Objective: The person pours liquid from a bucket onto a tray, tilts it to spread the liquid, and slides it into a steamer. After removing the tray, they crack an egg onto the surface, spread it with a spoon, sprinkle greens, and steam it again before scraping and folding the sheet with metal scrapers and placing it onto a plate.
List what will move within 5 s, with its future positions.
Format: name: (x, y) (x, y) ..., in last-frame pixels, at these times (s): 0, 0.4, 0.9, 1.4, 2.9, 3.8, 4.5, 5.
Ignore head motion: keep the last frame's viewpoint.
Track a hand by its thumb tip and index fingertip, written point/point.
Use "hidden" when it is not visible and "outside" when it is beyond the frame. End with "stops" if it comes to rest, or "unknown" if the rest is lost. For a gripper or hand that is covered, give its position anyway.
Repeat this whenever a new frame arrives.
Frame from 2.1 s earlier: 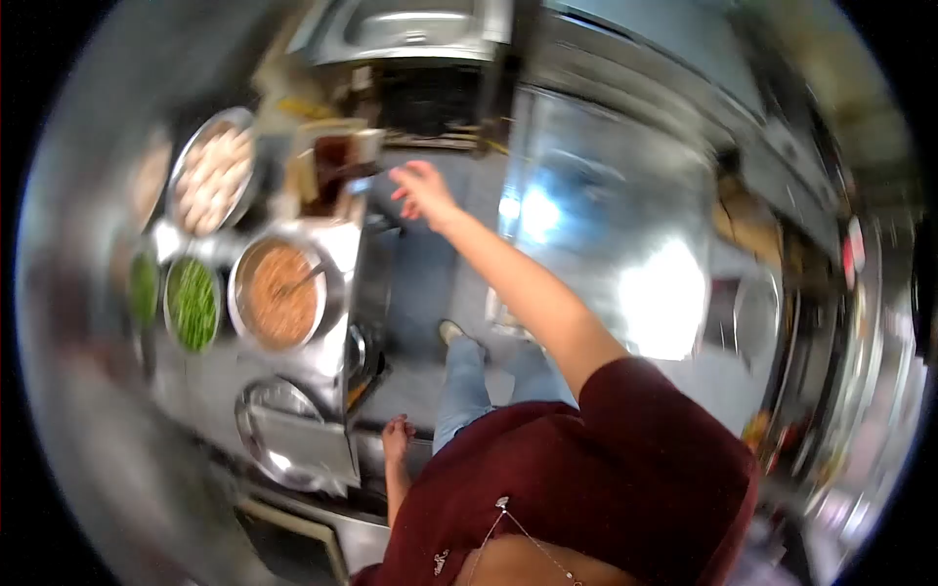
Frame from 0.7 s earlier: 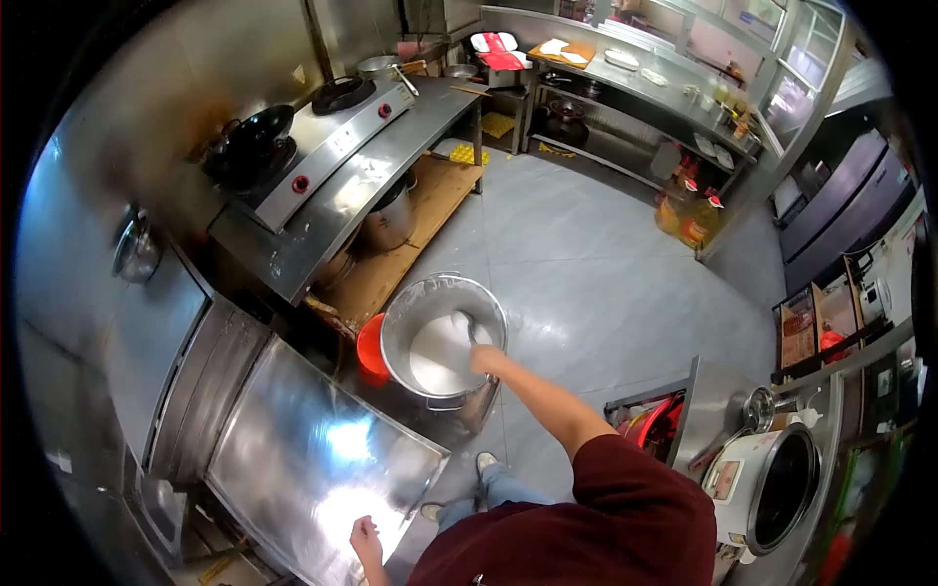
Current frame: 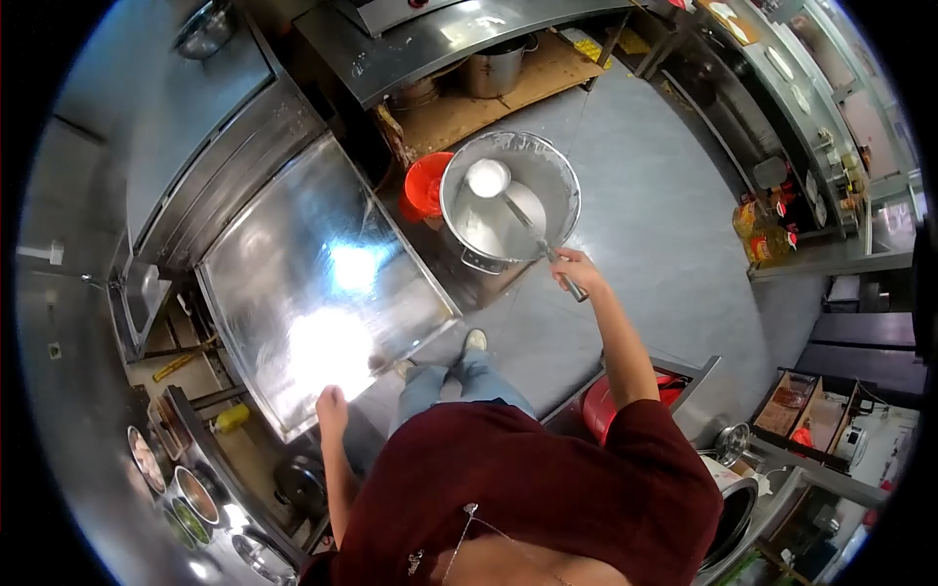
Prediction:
long-handled metal ladle: (525, 223) (546, 222) (554, 218) (553, 240) (539, 268) (336, 353) (515, 252) (524, 231)
left hand: (337, 389)/(338, 391) (360, 330)/(361, 332) (446, 193)/(437, 187) (464, 191)/(458, 185) (349, 291)/(353, 294) (331, 472)/(337, 476) (360, 427)/(365, 429) (371, 434)/(376, 439)
right hand: (551, 266)/(549, 258) (575, 275)/(571, 264) (588, 264)/(589, 257) (586, 279)/(584, 271) (593, 351)/(584, 328) (401, 394)/(388, 367) (564, 315)/(560, 297) (545, 256)/(545, 255)

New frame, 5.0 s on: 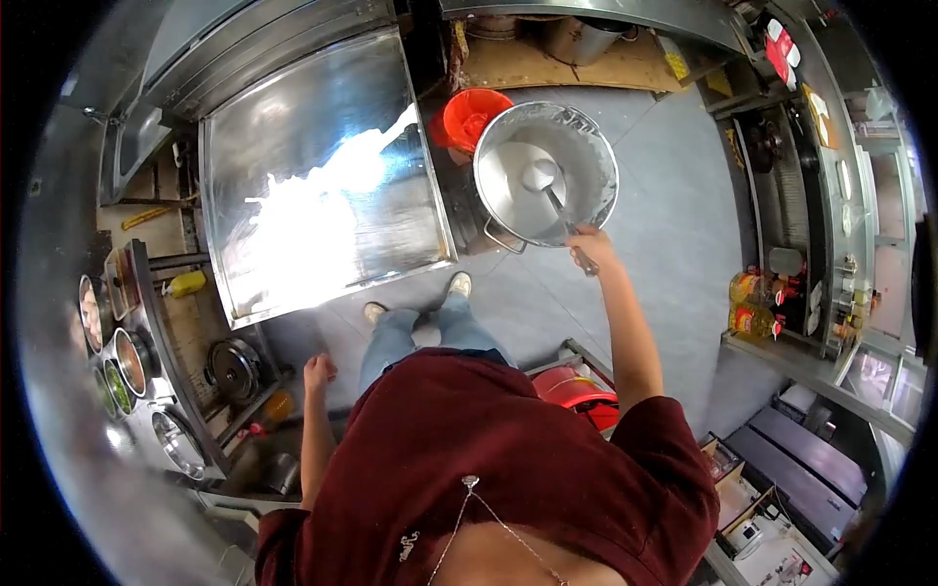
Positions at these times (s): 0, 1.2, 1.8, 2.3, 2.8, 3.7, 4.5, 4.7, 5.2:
long-handled metal ladle: (561, 211) (344, 266) (501, 241) (529, 243) (471, 218) hidden hidden hidden hidden
large square steel tray: (322, 176) (322, 176) (322, 176) (322, 176) (325, 184) (341, 192) (347, 204) (357, 171) (335, 218)
left hand: (324, 353)/(327, 359) (277, 393)/(282, 395) (277, 355)/(282, 355) (265, 371)/(270, 372) (198, 253)/(200, 254) (209, 241)/(220, 250) (202, 238)/(219, 243) (193, 219)/(208, 222) (155, 228)/(171, 236)
right hand: (570, 244)/(570, 243) (386, 335)/(395, 302) (523, 340)/(528, 311) (542, 245)/(542, 250) (411, 156)/(423, 151) (421, 143)/(429, 156) (427, 139)/(434, 154) (448, 104)/(441, 124) (467, 157)/(462, 170)

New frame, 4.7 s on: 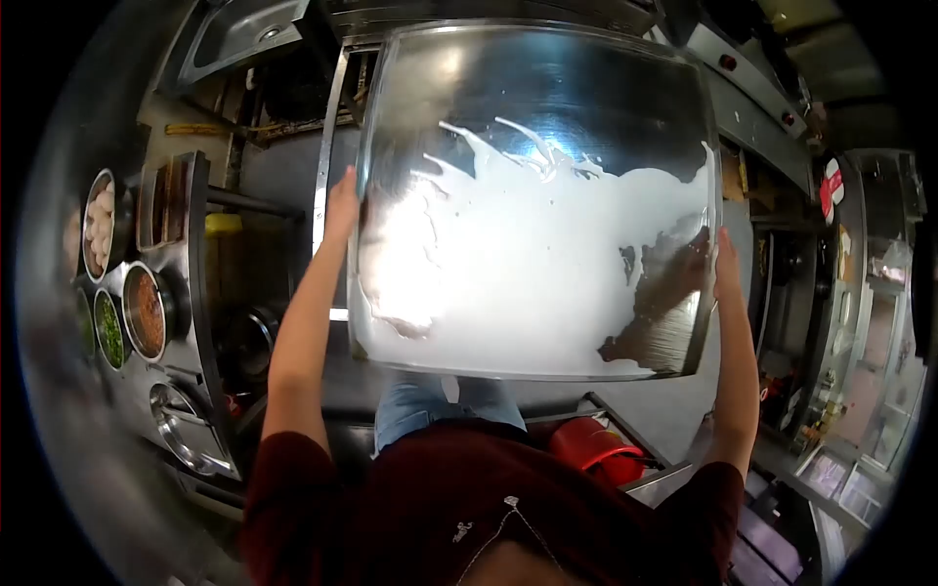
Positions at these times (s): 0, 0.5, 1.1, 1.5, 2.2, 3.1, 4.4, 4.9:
large square steel tray: (536, 201) (515, 255) (494, 246) (447, 159) (464, 188) (507, 281) (599, 223) (585, 243)
left hand: (352, 168)/(356, 179) (314, 155)/(316, 176) (296, 152)/(305, 173) (221, 95)/(241, 108) (226, 125)/(247, 132) (316, 165)/(323, 189) (329, 136)/(354, 145) (347, 172)/(372, 194)
right hand: (722, 230)/(703, 236) (706, 268)/(688, 270) (680, 270)/(664, 270) (651, 210)/(633, 205) (691, 204)/(670, 206) (676, 293)/(659, 298) (795, 280)/(772, 274) (793, 288)/(771, 283)

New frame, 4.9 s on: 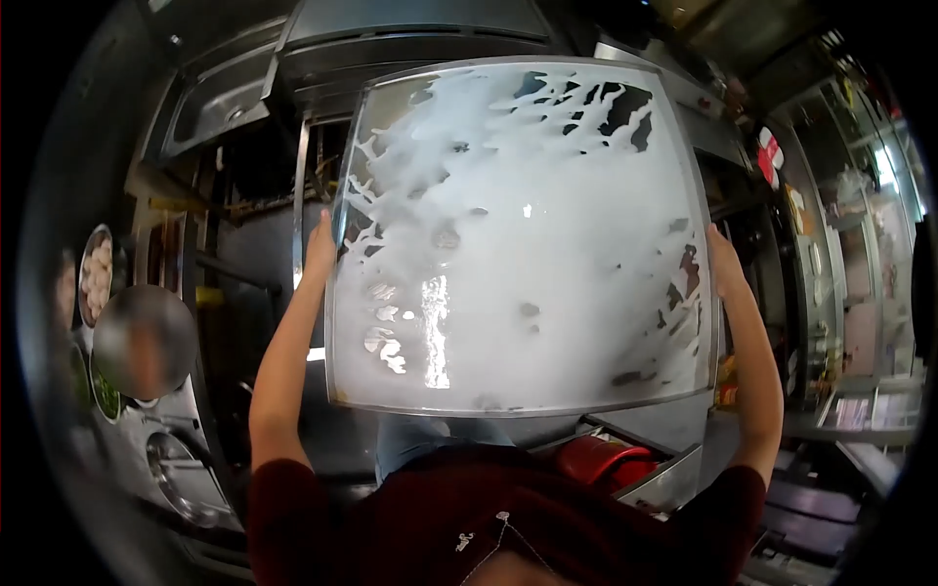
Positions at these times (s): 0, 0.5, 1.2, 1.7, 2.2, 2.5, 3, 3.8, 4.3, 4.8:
large square steel tray: (522, 234) (523, 243) (477, 270) (474, 275) (441, 157) (444, 140) (469, 160) (398, 208) (413, 204) (429, 224)
left hand: (328, 211)/(348, 231) (337, 225)/(359, 243) (306, 211)/(312, 235) (306, 226)/(316, 246) (235, 118)/(257, 138) (238, 103)/(261, 118) (274, 72)/(283, 94) (229, 114)/(234, 125) (261, 87)/(257, 103) (245, 122)/(240, 144)
right hand: (716, 221)/(697, 226) (715, 225)/(694, 231) (676, 245)/(661, 256) (669, 247)/(653, 257) (654, 198)/(632, 204) (678, 164)/(658, 168) (693, 187)/(675, 188) (625, 211)/(607, 210) (615, 222)/(601, 226) (599, 230)/(582, 237)

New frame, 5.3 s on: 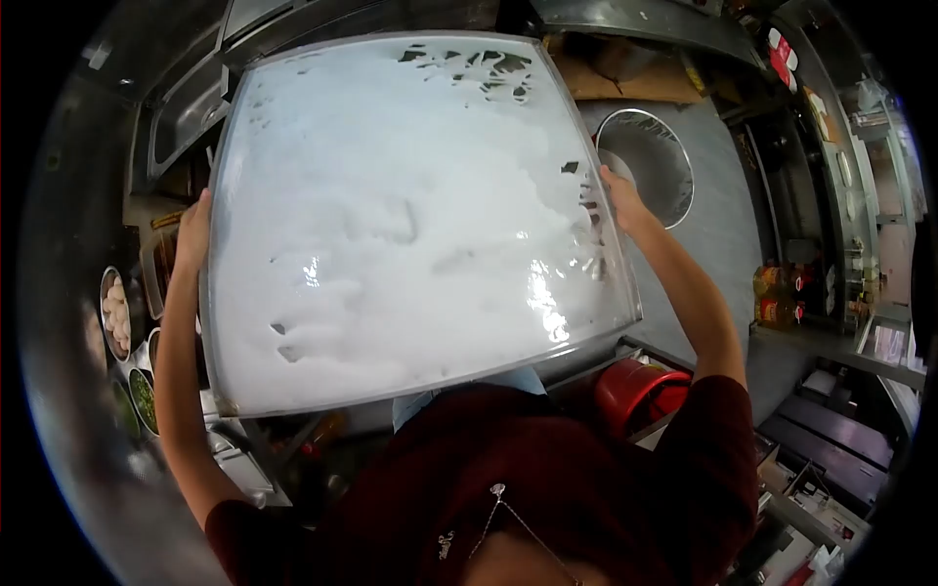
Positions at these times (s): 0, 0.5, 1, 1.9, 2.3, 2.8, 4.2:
large square steel tray: (410, 212) (441, 219) (448, 214) (493, 145) (481, 129) (497, 168) (354, 165)
left hand: (207, 186)/(218, 198) (249, 207)/(262, 215) (250, 198)/(266, 209) (288, 172)/(303, 174) (274, 166)/(290, 169) (305, 187)/(324, 194) (124, 210)/(145, 217)
right hand: (603, 166)/(586, 178) (635, 170)/(616, 181) (642, 167)/(625, 179) (716, 108)/(696, 119) (725, 106)/(700, 116) (717, 133)/(701, 141) (590, 104)/(569, 112)

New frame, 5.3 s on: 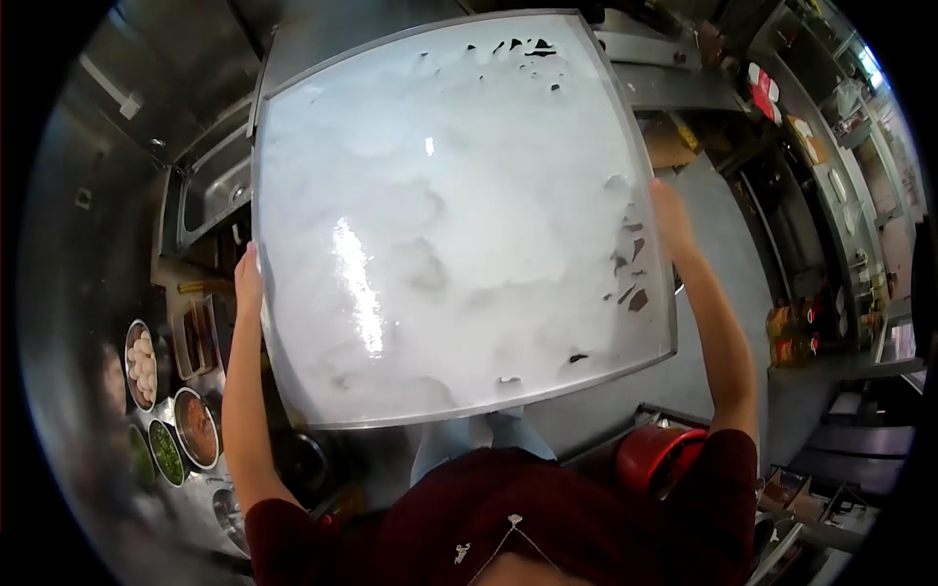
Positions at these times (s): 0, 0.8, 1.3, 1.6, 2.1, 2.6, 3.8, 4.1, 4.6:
large square steel tray: (454, 220) (525, 261) (521, 279) (469, 301) (434, 317) (421, 309) (394, 296) (409, 290) (493, 286)
left hand: (255, 242)/(271, 244) (344, 281)/(356, 286) (344, 291)/(353, 299) (290, 288)/(299, 300) (266, 307)/(275, 318) (247, 301)/(255, 311) (160, 293)/(172, 299) (183, 312)/(200, 313) (298, 306)/(308, 306)
right hand: (656, 178)/(644, 190) (687, 196)/(679, 207) (679, 207)/(675, 216) (630, 241)/(624, 252) (592, 252)/(585, 263) (578, 242)/(568, 254) (564, 216)/(550, 221) (597, 204)/(581, 210) (669, 191)/(656, 202)

